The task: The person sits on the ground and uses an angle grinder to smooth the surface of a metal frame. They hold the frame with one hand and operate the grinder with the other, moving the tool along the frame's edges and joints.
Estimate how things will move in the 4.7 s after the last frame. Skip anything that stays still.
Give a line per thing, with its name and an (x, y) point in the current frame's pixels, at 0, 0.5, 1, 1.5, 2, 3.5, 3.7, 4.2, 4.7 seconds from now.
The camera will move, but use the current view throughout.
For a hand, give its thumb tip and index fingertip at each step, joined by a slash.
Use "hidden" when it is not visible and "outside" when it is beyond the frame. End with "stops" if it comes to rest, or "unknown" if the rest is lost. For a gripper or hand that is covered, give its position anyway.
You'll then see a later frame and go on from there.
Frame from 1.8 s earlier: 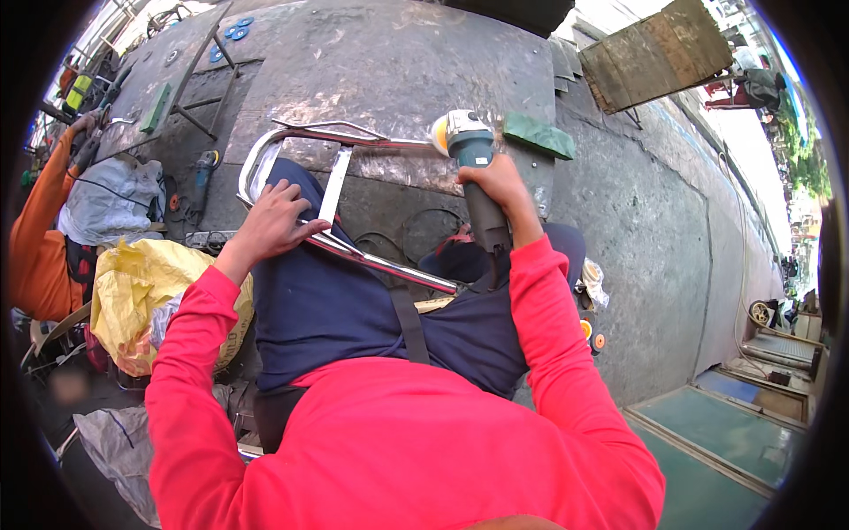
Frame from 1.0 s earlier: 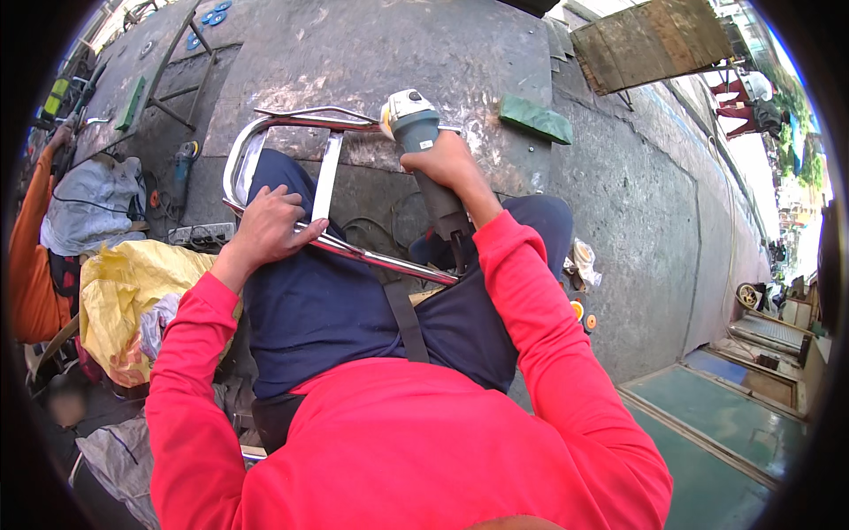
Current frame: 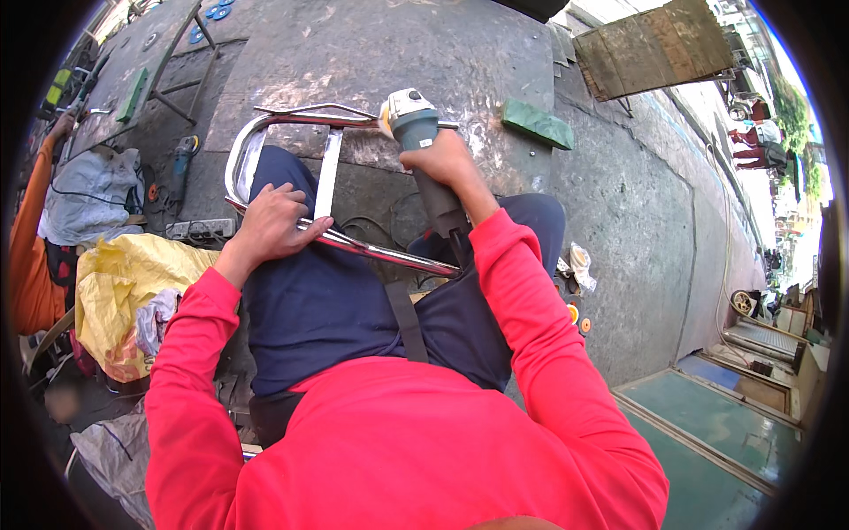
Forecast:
teal angle grinder with orange polishing disc: (423, 146) (417, 140) (450, 134) (549, 143) (549, 154) (425, 133) (421, 134) (423, 132) (418, 125)
left hand: (328, 223)/(296, 223) (328, 224)/(297, 224) (328, 207)/(297, 208) (542, 199)/(518, 163) (560, 211)/(544, 169) (476, 192)/(428, 164) (476, 191)/(427, 164) (479, 186)/(428, 165) (474, 177)/(437, 160)
right hand: (404, 163)/(426, 155) (397, 151)/(421, 147) (434, 138)/(451, 139) (530, 142)/(542, 148) (531, 151)/(550, 160) (409, 151)/(433, 147) (407, 152)/(432, 147) (409, 149)/(431, 145) (406, 142)/(429, 138)

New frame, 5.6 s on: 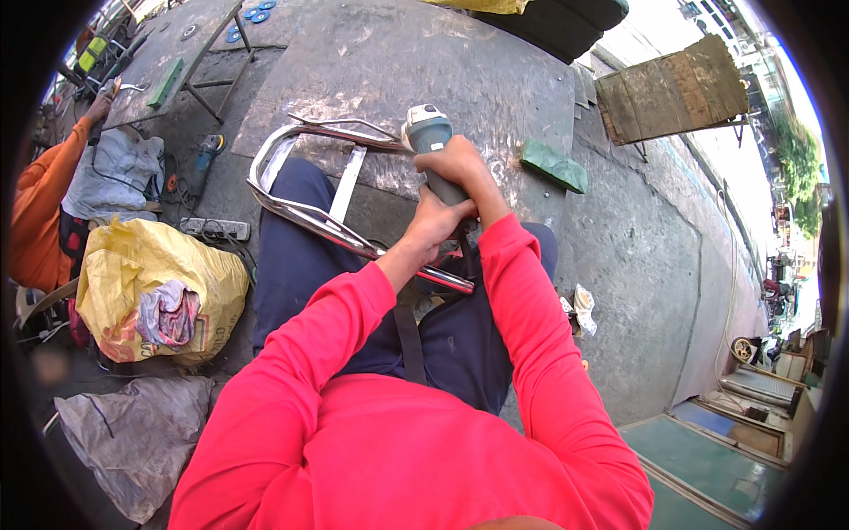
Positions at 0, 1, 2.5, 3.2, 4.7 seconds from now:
teal angle grinder with orange polishing disc: (432, 151) (432, 148) (425, 149) (431, 150) (490, 139)
left hand: (478, 199)/(454, 184) (478, 197)/(456, 179) (471, 195)/(447, 181) (474, 198)/(446, 182) (349, 182)/(316, 162)
right hand: (419, 164)/(443, 161) (418, 161)/(442, 157) (411, 162)/(434, 158) (411, 162)/(436, 161) (477, 134)/(483, 143)

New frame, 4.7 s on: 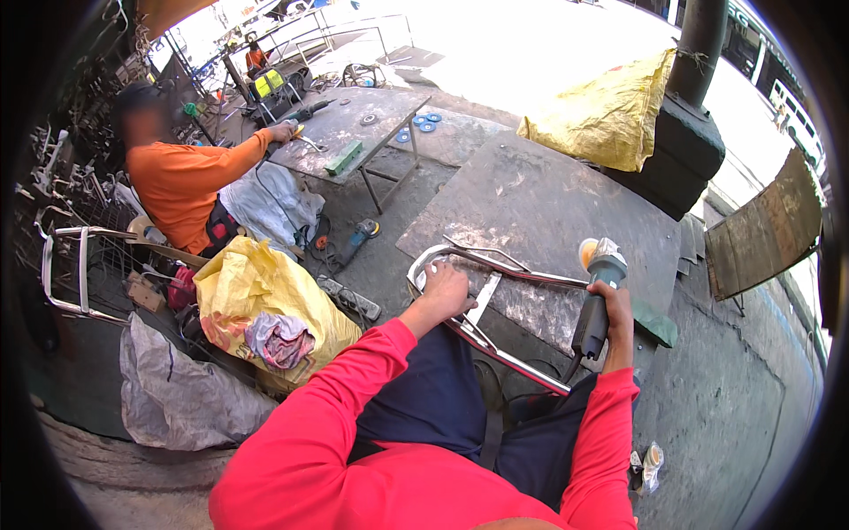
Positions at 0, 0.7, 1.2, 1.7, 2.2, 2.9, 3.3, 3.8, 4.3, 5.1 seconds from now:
teal angle grinder with orange polishing disc: (601, 291) (586, 319) (562, 310) (574, 305) (553, 301) (580, 305) (626, 331) (603, 320) (598, 315) (585, 313)
left hand: (484, 304)/(462, 280) (474, 302)/(454, 312) (476, 303)/(457, 310) (474, 298)/(454, 308) (471, 303)/(454, 309) (469, 299)/(450, 307) (462, 276)/(450, 292) (481, 299)/(464, 313) (477, 308)/(456, 319) (518, 312)/(494, 318)
right hand: (591, 287)/(595, 294) (571, 323)/(583, 326) (547, 315)/(563, 318) (559, 309)/(574, 315) (540, 304)/(554, 308) (567, 308)/(583, 312) (611, 330)/(624, 341) (588, 323)/(602, 327) (583, 318)/(598, 322) (571, 318)/(586, 320)

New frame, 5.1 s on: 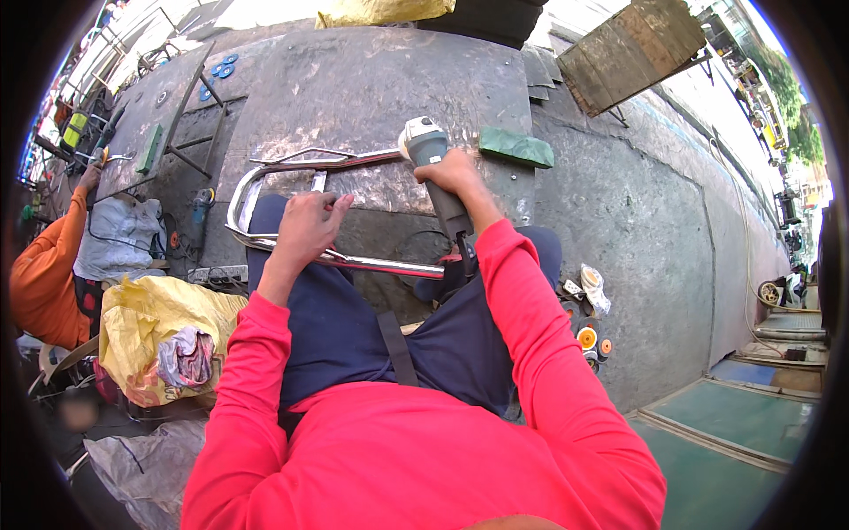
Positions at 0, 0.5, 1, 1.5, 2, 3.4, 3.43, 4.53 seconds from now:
teal angle grinder with orange polishing disc: (434, 166) (470, 148) (559, 187) (585, 224) (551, 199) (490, 215) (491, 215) (473, 213)
chrome tubular metal frame: (317, 205) (314, 208) (314, 208) (314, 208) (314, 208) (311, 199) (311, 196) (292, 153)
left hand: (349, 198)/(331, 216) (494, 214)/(485, 215) (538, 265)/(525, 231) (553, 290)/(538, 243) (532, 270)/(510, 226) (285, 244)/(263, 221) (284, 241)/(260, 218) (257, 122)/(235, 139)
right hand: (419, 177)/(440, 173) (452, 160)/(466, 162) (546, 188)/(542, 186) (599, 212)/(571, 210) (566, 182)/(535, 179) (478, 206)/(482, 209) (477, 206)/(482, 209) (457, 210)/(462, 208)

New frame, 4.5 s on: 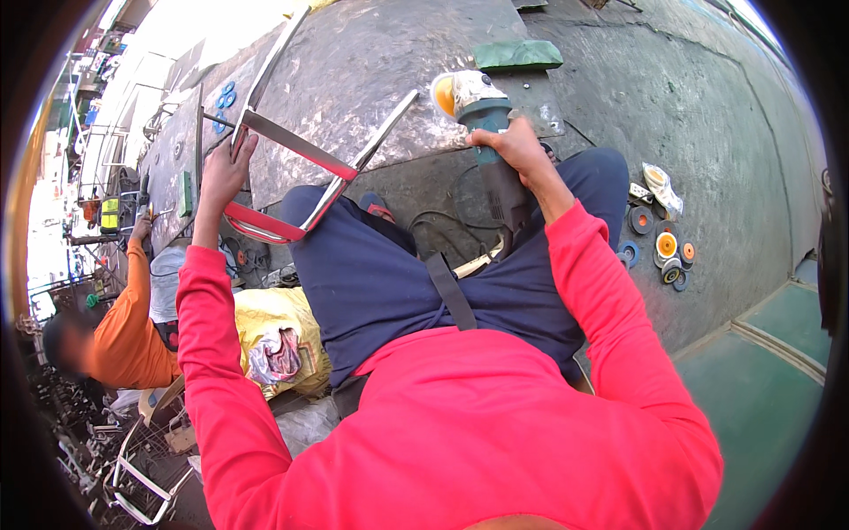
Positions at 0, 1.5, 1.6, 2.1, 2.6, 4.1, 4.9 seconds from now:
teal angle grinder with orange polishing disc: (490, 135) (443, 149) (434, 157) (435, 155) (448, 142) (434, 139) (458, 131)
chrome tubular metal frame: (297, 144) (309, 149) (312, 152) (320, 162) (331, 170) (353, 171) (318, 160)
left hand: (251, 135)/(242, 156) (256, 137)/(243, 141) (261, 143)/(246, 148) (277, 160)/(254, 153) (295, 178)/(264, 160) (316, 216)/(287, 184) (271, 162)/(250, 148)
right hand: (470, 136)/(479, 134) (432, 163)/(451, 152) (424, 174)/(443, 160) (426, 174)/(447, 161) (434, 158)/(459, 146) (422, 155)/(447, 144) (441, 140)/(463, 134)

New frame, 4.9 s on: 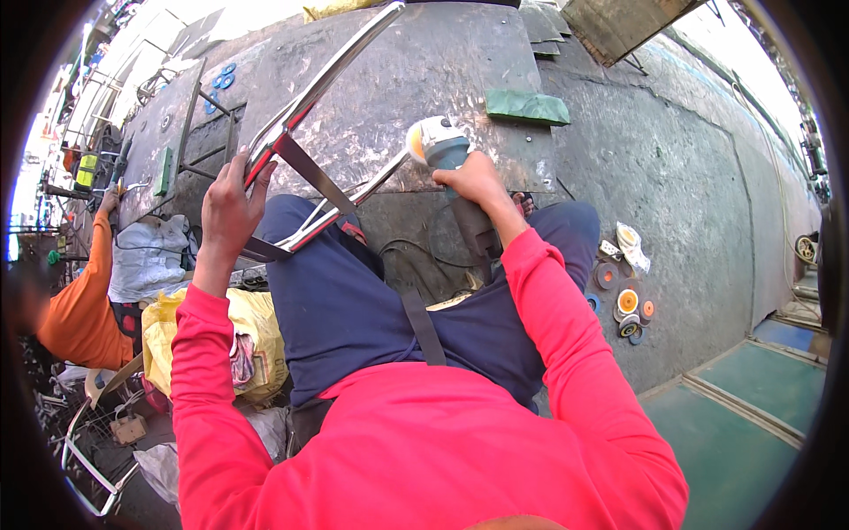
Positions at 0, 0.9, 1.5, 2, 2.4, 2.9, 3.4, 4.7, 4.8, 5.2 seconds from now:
teal angle grinder with orange polishing disc: (455, 171) (492, 92) (455, 86) (435, 96) (377, 137) (370, 146) (409, 144) (409, 174) (449, 134) (476, 148)
chrome tubular metal frame: (316, 175) (320, 166) (323, 173) (322, 173) (323, 173) (325, 175) (332, 181) (335, 187) (339, 190) (348, 181)
left hand: (267, 167)/(248, 146) (261, 163)/(254, 158) (256, 173)/(250, 163) (253, 175)/(250, 166) (253, 174)/(249, 167) (256, 176)/(251, 166) (265, 187)/(259, 178) (285, 201)/(275, 206) (289, 206)/(277, 210) (304, 210)/(284, 211)
right hand: (437, 176)/(458, 174) (469, 99)/(476, 95) (427, 97)/(438, 90) (408, 112)/(428, 101) (361, 163)/(383, 131) (358, 175)/(379, 142) (388, 174)/(405, 147) (397, 205)/(416, 168) (429, 172)/(449, 142) (457, 176)/(474, 154)

